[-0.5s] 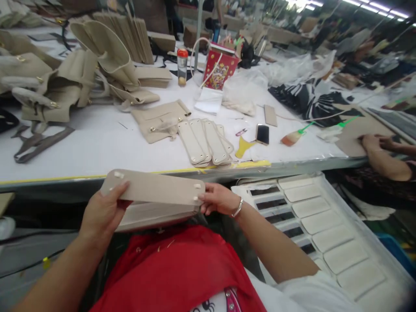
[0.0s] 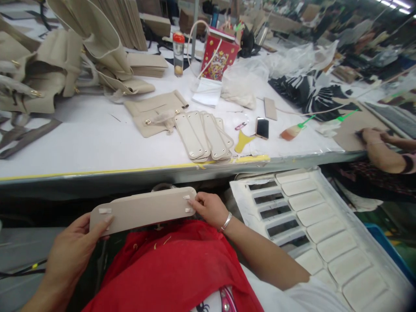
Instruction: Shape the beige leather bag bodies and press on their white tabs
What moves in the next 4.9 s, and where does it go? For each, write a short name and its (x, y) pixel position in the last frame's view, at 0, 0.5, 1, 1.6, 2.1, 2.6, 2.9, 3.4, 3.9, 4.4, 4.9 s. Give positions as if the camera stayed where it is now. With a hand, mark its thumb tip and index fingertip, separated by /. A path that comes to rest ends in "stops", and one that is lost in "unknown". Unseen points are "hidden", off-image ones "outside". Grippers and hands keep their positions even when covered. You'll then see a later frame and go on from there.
beige leather bag body: (155, 225) (155, 225) hidden hidden (138, 223) (94, 228) (91, 228) (94, 237) hidden hidden hidden
beige base panel with white tabs: (144, 210) (146, 207) (146, 207) (148, 209) (154, 205) (147, 206) (148, 206) (141, 209) (147, 205) (144, 207) (144, 205)
left hand: (111, 216)/(109, 215) (115, 210)/(110, 207) (188, 216)/(185, 189) (189, 213)/(187, 193) (96, 199)/(98, 200) (99, 214)/(99, 226) (104, 213)/(102, 224) (104, 216)/(97, 226) (102, 215)/(99, 225) (100, 217)/(96, 226) (100, 217)/(93, 226)
right hand: (190, 201)/(197, 209) (191, 196)/(197, 202) (191, 197)/(197, 202) (191, 197)/(199, 201) (189, 195)/(199, 202) (185, 195)/(196, 203) (184, 195)/(195, 203) (158, 199)/(170, 189) (108, 231)/(114, 203) (105, 232)/(109, 201) (104, 233)/(106, 202)

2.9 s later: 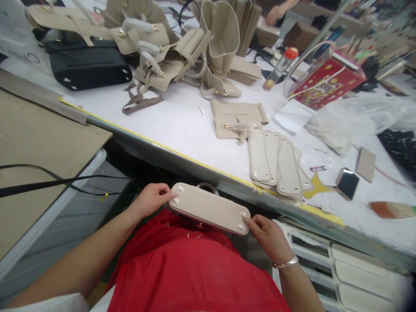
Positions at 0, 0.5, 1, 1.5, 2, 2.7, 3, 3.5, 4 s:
beige leather bag body: (205, 223) (194, 225) hidden hidden hidden (216, 231) (223, 235) (226, 223) (221, 229)
left hand: (177, 194)/(169, 200) (176, 196)/(166, 200) (175, 194)/(167, 200) (172, 195)/(164, 199) (172, 194)/(163, 198) (198, 221)/(205, 194) (199, 224)/(206, 194) (203, 217)/(205, 193) (205, 210)/(205, 194)
right hand: (245, 217)/(251, 231) (225, 209)/(235, 204) (172, 209)/(182, 187) (169, 208)/(179, 183) (169, 209)/(177, 183) (215, 232)/(222, 199) (216, 232)/(224, 200) (217, 229)/(225, 198) (216, 222)/(222, 199)

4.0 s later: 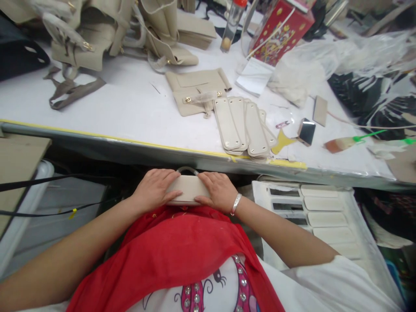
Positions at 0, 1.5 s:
left hand: (181, 191)/(180, 176) (159, 192)/(159, 178)
right hand: (194, 198)/(197, 176) (211, 196)/(213, 185)

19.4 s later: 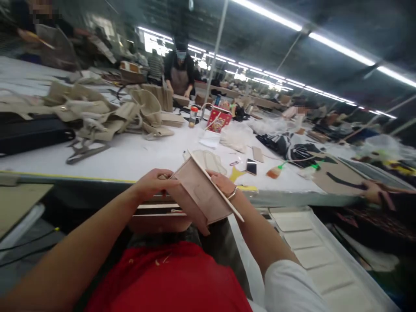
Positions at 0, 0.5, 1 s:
beige lining insert with stiff base: (203, 192) (156, 175) (158, 193)
left hand: (178, 182)/(176, 182) (136, 179)/(134, 179) (126, 193)/(129, 185)
right hand: (212, 177)/(202, 176) (176, 193)/(177, 165) (179, 208)/(172, 181)

